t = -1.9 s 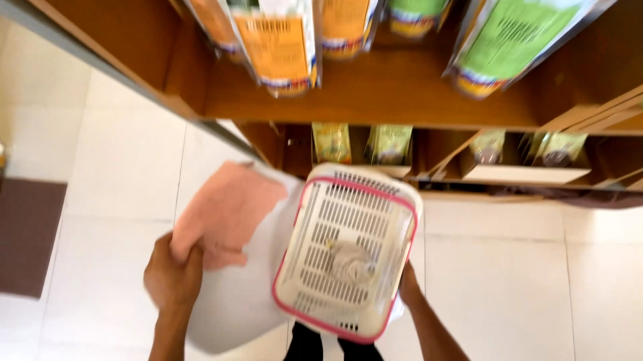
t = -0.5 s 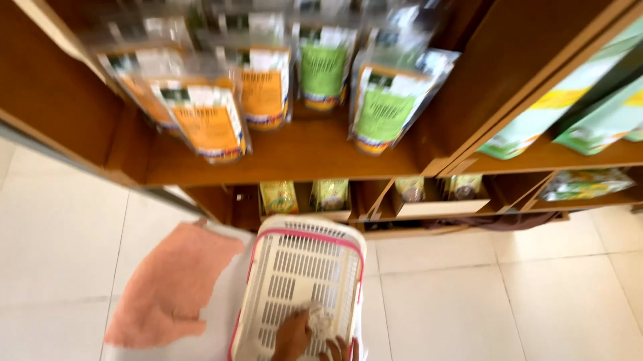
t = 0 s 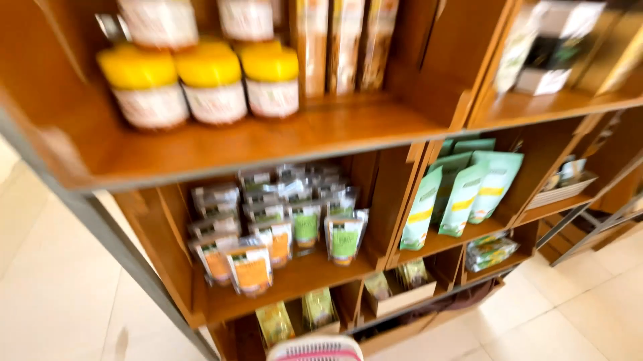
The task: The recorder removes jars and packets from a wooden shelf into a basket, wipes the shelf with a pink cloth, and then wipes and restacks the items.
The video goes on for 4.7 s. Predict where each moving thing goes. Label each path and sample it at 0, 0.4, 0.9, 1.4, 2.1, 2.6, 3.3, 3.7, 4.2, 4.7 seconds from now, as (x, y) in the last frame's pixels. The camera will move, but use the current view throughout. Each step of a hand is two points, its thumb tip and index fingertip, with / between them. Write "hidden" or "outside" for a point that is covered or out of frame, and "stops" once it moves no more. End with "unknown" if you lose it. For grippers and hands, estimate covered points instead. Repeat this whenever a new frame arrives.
crumpled off-white rag: outside (345, 360) (361, 243) (330, 244) (285, 353) outside outside outside outside outside
yellow-lidded jar: (159, 18) (159, 18) (159, 18) outside outside (393, 285) (298, 357) (292, 357) outside outside

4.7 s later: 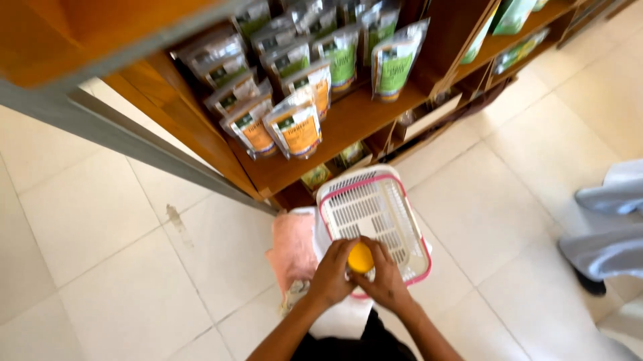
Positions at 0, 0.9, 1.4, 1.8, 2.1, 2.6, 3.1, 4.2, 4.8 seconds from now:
yellow-lidded jar: (360, 259) (337, 212) (331, 208) stops
left hand: (360, 276)/(356, 238) (342, 257)/(340, 229) (340, 268)/(336, 249) (337, 269)/(339, 248) (338, 267)/(341, 246) (340, 274)/(341, 255) (389, 240)/(393, 213) (197, 107)/outside unknown
right hand: (352, 273)/(368, 235) (334, 216)/(349, 193) (357, 297)/(361, 279) (366, 299)/(370, 296) (359, 236)/(361, 231) (347, 250)/(348, 246) (382, 200)/(377, 193) unknown

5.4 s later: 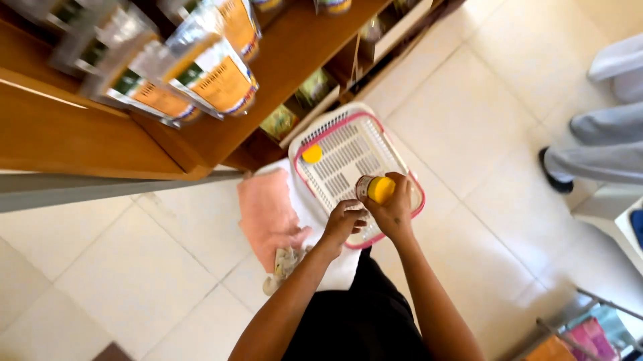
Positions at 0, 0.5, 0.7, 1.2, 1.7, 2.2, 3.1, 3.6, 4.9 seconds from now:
yellow-lidded jar: (375, 190) (363, 183) (352, 156) (340, 137) stops
yellow-lidded jar: hidden hidden hidden hidden hidden hidden hidden (385, 188) (358, 125)
left hand: (363, 212)/(361, 203) (350, 195)/(348, 193) (355, 193)/(352, 191) (352, 185)/(352, 183) (356, 149)/(359, 139) (140, 176)/outside (138, 269)/outside (366, 203)/(357, 160) (349, 197)/(346, 193)
right hand: (364, 197)/(390, 174) (353, 178)/(370, 174) (347, 154)/(362, 148) (350, 175)/(350, 172) (364, 123)/(361, 118) unknown

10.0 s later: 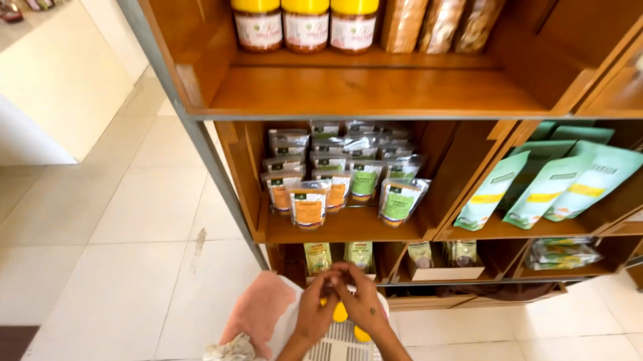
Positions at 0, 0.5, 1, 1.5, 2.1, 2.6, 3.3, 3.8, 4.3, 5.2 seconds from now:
yellow-lidded jar: outside outside outside outside (360, 341) outside (318, 303) stops
yellow-lidded jar: (353, 24) (353, 24) (353, 24) (353, 24) (353, 24) (353, 24) (353, 24) (353, 24) (301, 40) (316, 244)
left hand: (338, 285)/(341, 274) (357, 135)/(350, 83) (344, 40)/outside (361, 54)/outside (354, 348)/(346, 330) (327, 360)/(316, 355) outside (335, 273)/(331, 256) (318, 147)/(297, 91) (315, 248)/(322, 229)
right hand: (335, 281)/(334, 267) (354, 47)/(353, 29) outside outside (347, 341)/(362, 308) outside/(335, 352) outside (332, 259)/(329, 254) (298, 24)/outside (306, 259)/(315, 225)

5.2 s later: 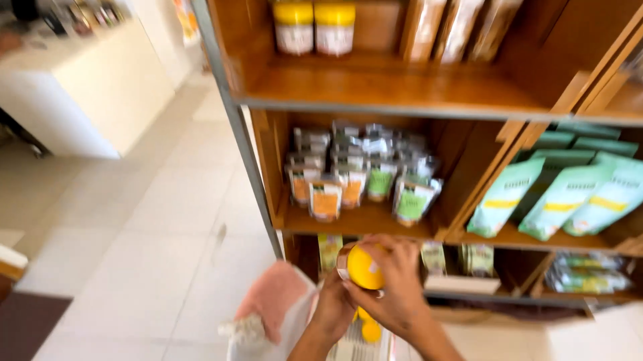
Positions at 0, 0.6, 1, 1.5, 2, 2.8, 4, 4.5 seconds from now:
yellow-lidded jar: (362, 266) outside outside (361, 329) hidden hidden hidden hidden
yellow-lidded jar: (335, 28) (335, 28) (335, 28) (335, 28) (335, 28) (326, 82) (348, 79) (378, 243)
left hand: (353, 272)/(360, 252) outside outside outside (370, 298)/(371, 295) (369, 164)/(341, 128) (360, 165)/(335, 131) (366, 271)/(361, 253)
right hand: (349, 283)/(361, 245) (365, 359)/outside (361, 349)/(372, 360) outside/(365, 360) (373, 287)/(372, 287) (329, 80)/(332, 34) (350, 97)/(370, 41) (373, 269)/(397, 249)

